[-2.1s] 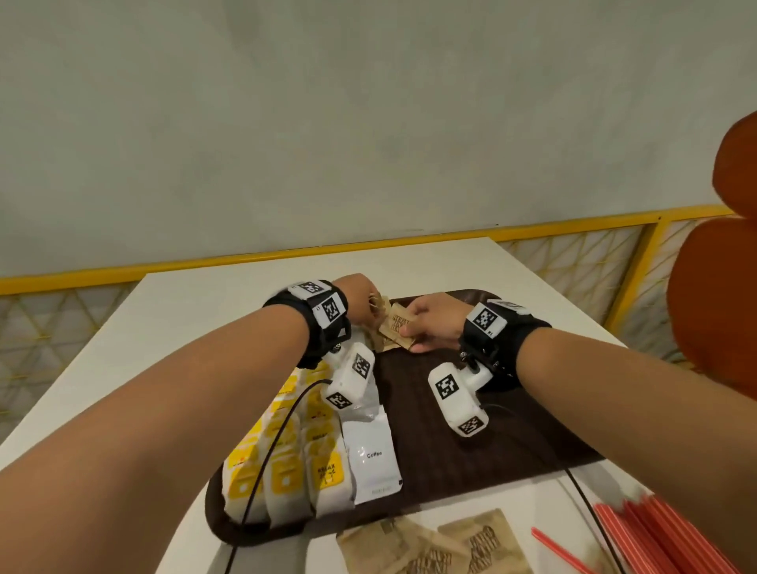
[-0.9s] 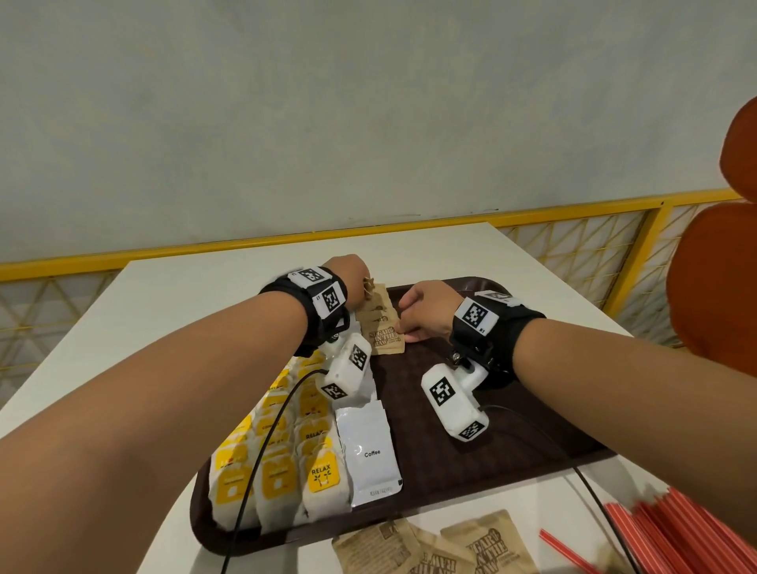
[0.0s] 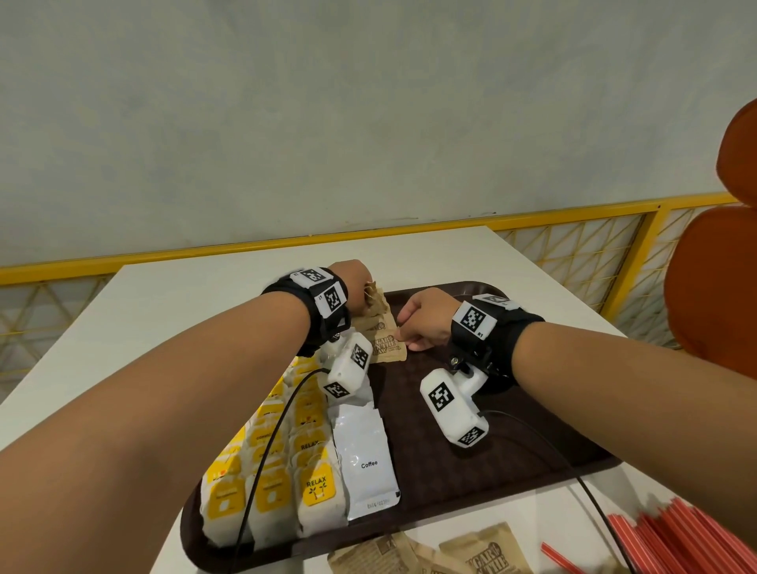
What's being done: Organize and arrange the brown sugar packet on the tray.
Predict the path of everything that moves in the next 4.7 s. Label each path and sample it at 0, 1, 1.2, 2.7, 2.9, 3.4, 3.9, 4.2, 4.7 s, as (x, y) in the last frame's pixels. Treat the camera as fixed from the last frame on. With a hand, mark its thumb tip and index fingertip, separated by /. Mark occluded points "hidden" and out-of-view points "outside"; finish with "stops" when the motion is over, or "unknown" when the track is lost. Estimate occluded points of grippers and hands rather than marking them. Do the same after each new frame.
brown sugar packet: hidden hidden (374, 273) (391, 353) (388, 357) (383, 362) (387, 361) hidden hidden
brown sugar packet: hidden hidden hidden (374, 319) (373, 319) (371, 318) (379, 303) (393, 351) (394, 370)
left hand: (364, 302)/(357, 297) (384, 288)/(373, 299) (379, 255)/(382, 263) (373, 327)/(362, 326) (372, 329)/(359, 328) (368, 336)/(354, 327) (383, 284)/(382, 301) (386, 303)/(390, 317) (379, 347)/(368, 343)
right hand: (398, 339)/(400, 325) (389, 322)/(397, 318) (380, 278)/(387, 272) (395, 359)/(405, 342) (397, 364)/(404, 340) (398, 364)/(402, 341) (395, 318)/(398, 314) (404, 341)/(404, 335) (408, 366)/(411, 358)

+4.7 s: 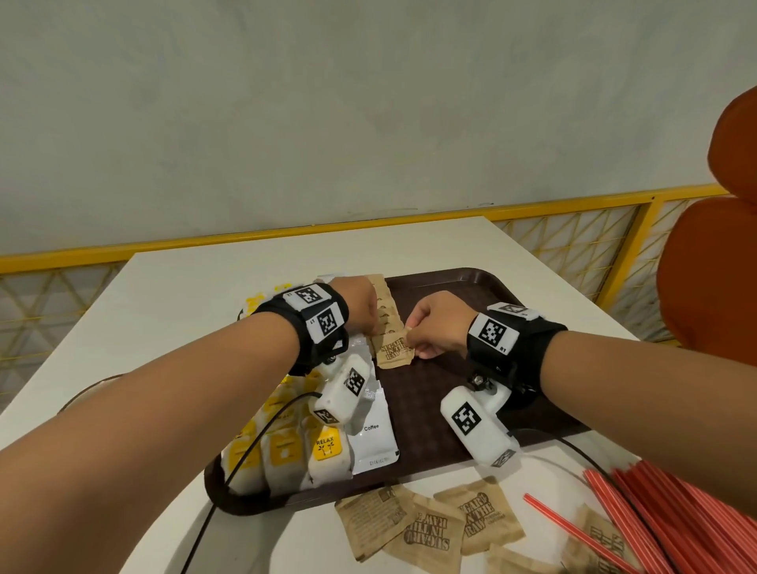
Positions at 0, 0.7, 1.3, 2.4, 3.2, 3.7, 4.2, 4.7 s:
brown sugar packet: hidden hidden hidden outside outside outside (391, 505) (421, 530)
brown sugar packet: hidden hidden hidden hidden hidden (555, 477) (446, 504) (488, 471)
left hand: (380, 327)/(370, 324) (374, 316)/(368, 315) (344, 286)/(347, 288) outside outside (460, 551)/(452, 512) (397, 506)/(410, 473) (388, 509)/(400, 484)
right hand: (406, 343)/(409, 335) (395, 339)/(409, 331) (394, 361)/(381, 322) outside/(533, 553) (537, 528)/(552, 545) (569, 447)/(569, 443) (469, 545)/(489, 483) (520, 488)/(507, 425)

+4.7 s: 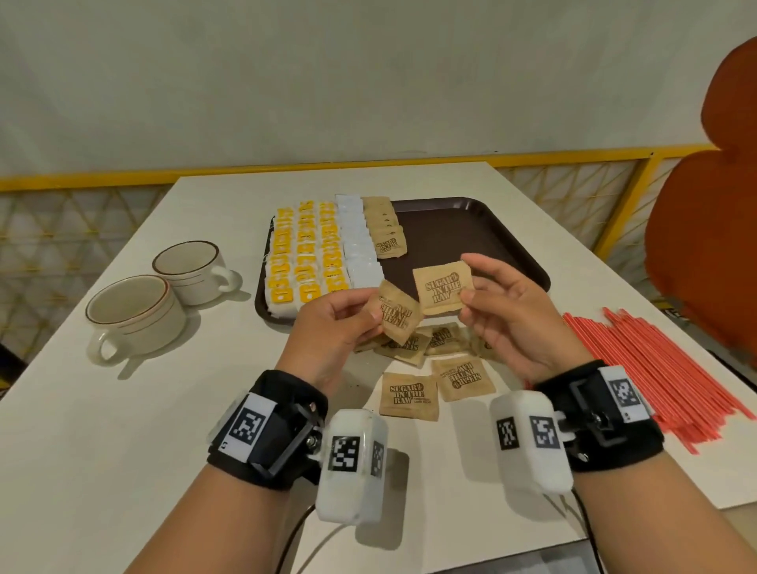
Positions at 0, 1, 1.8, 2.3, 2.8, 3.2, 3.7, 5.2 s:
brown sugar packet: (409, 395) (409, 395) (409, 395) (412, 396) (408, 385) (396, 336) (392, 312) (392, 324)
brown sugar packet: (462, 376) (462, 376) (462, 376) (462, 376) (458, 373) (448, 290) (428, 281) (410, 293)
brown sugar packet: (483, 346) (483, 346) (491, 342) (480, 325) hidden hidden hidden hidden
brown sugar packet: (396, 312) (362, 312) (355, 315) stops
brown sugar packet: (444, 288) (365, 307) hidden hidden hidden hidden hidden hidden
left hand: (378, 310)/(386, 292) (351, 283)/(377, 275) (367, 326)/(374, 293) (418, 403)/(419, 370) (407, 397)/(413, 364) (382, 331)/(385, 315) (346, 283)/(376, 291) (385, 325)/(386, 308)
right hand: (462, 294)/(459, 260) (449, 300)/(449, 283) (478, 359)/(471, 329) (466, 345)/(454, 331) (461, 397)/(447, 350) (431, 313)/(419, 298) (402, 308)/(392, 287) (405, 303)/(392, 292)

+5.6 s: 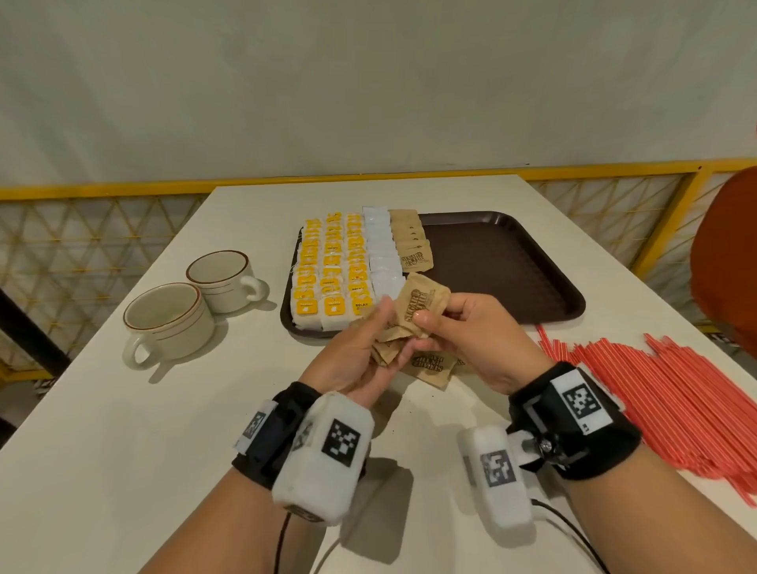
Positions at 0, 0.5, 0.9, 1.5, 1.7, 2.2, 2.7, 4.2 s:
brown sugar packet: (421, 302) (431, 287) (432, 281) (392, 317) hidden hidden hidden hidden
stack of brown sugar packets: (389, 343) (387, 334) (383, 331) (391, 339) (391, 337) (384, 335) (393, 334) (360, 333)
left hand: (385, 294)/(411, 296) (360, 282)/(415, 301) (357, 278)/(392, 301) (357, 275)/(422, 300) (352, 273)/(424, 300) (361, 275)/(416, 292) (364, 277)/(430, 313) (373, 292)/(379, 293)
right hand: (419, 314)/(406, 313) (432, 290)/(427, 259) (427, 280)/(427, 254) (388, 312)/(380, 272) (382, 376)/(354, 284) (368, 370)/(356, 308) (393, 342)/(394, 331) (440, 279)/(434, 267)

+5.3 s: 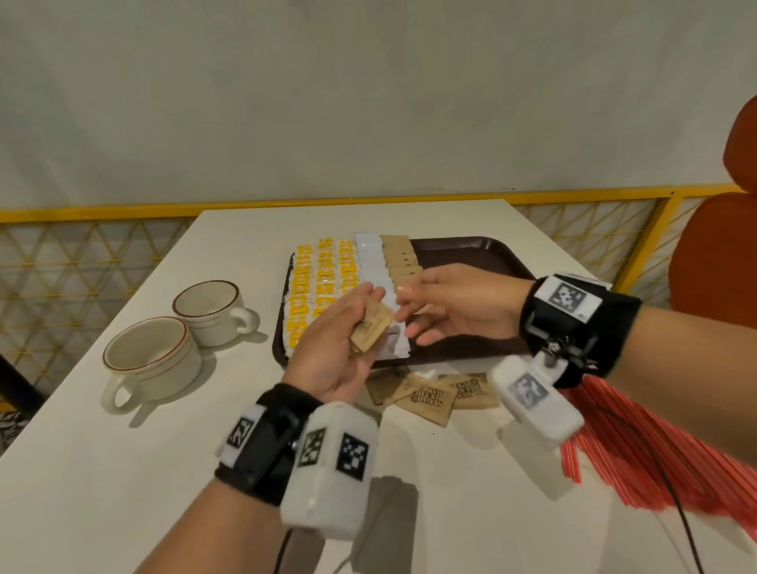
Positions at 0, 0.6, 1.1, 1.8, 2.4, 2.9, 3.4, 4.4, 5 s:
stack of brown sugar packets: (371, 324) (436, 291) (428, 301) (425, 315) stops
left hand: (359, 300)/(374, 286) (419, 280)/(423, 283) (412, 281)/(414, 282) (407, 285)/(402, 282) (404, 284)/(398, 283) (401, 284)/(398, 281) (388, 270)/(385, 269) (389, 264)/(380, 261) (392, 272)/(379, 268)
right hand: (400, 291)/(399, 302) (434, 292)/(438, 291) (429, 304)/(429, 301) (429, 320)/(436, 304) (429, 316)/(436, 298) (424, 317)/(432, 296) (429, 302)/(439, 291) (426, 275)/(416, 267) (420, 296)/(414, 291)

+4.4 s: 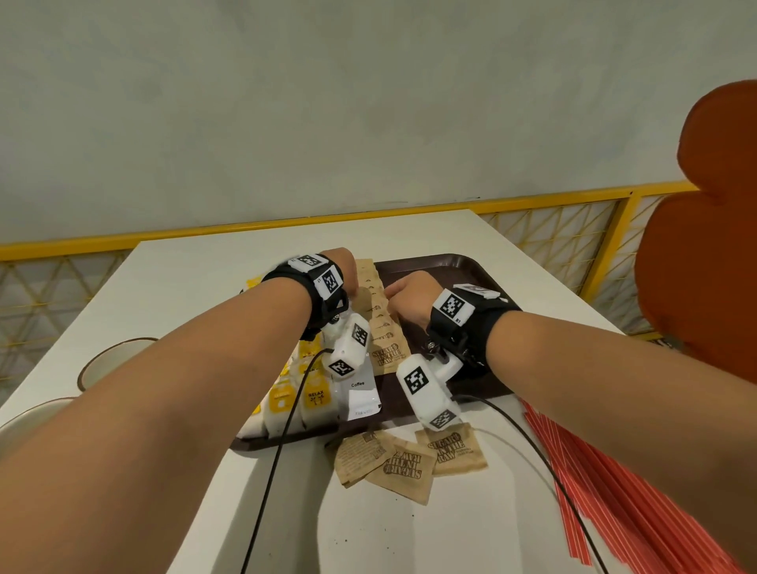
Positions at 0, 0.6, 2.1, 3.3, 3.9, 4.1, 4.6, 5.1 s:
brown sugar packet: (361, 456) (361, 456) hidden (368, 449) (356, 399) (352, 403) (360, 430) hidden
brown sugar packet: (405, 467) (405, 467) (405, 467) (399, 448) (379, 435) (375, 442) hidden hidden
brown sugar packet: (452, 449) (452, 449) (461, 437) (428, 406) (411, 399) (403, 404) (399, 391) (367, 431)
left hand: (353, 294)/(343, 291) (357, 302)/(343, 299) (371, 456)/(384, 437) (347, 466)/(356, 455) (341, 396)/(361, 400) (332, 391)/(361, 390) (342, 393)/(381, 388) (339, 407)/(368, 398)
right hand: (394, 307)/(383, 298) (388, 334)/(381, 328) (460, 468)/(444, 431) (404, 448)/(382, 413) (376, 422)/(367, 408) (368, 431)/(360, 411) (370, 407)/(369, 391) (383, 439)/(372, 388)

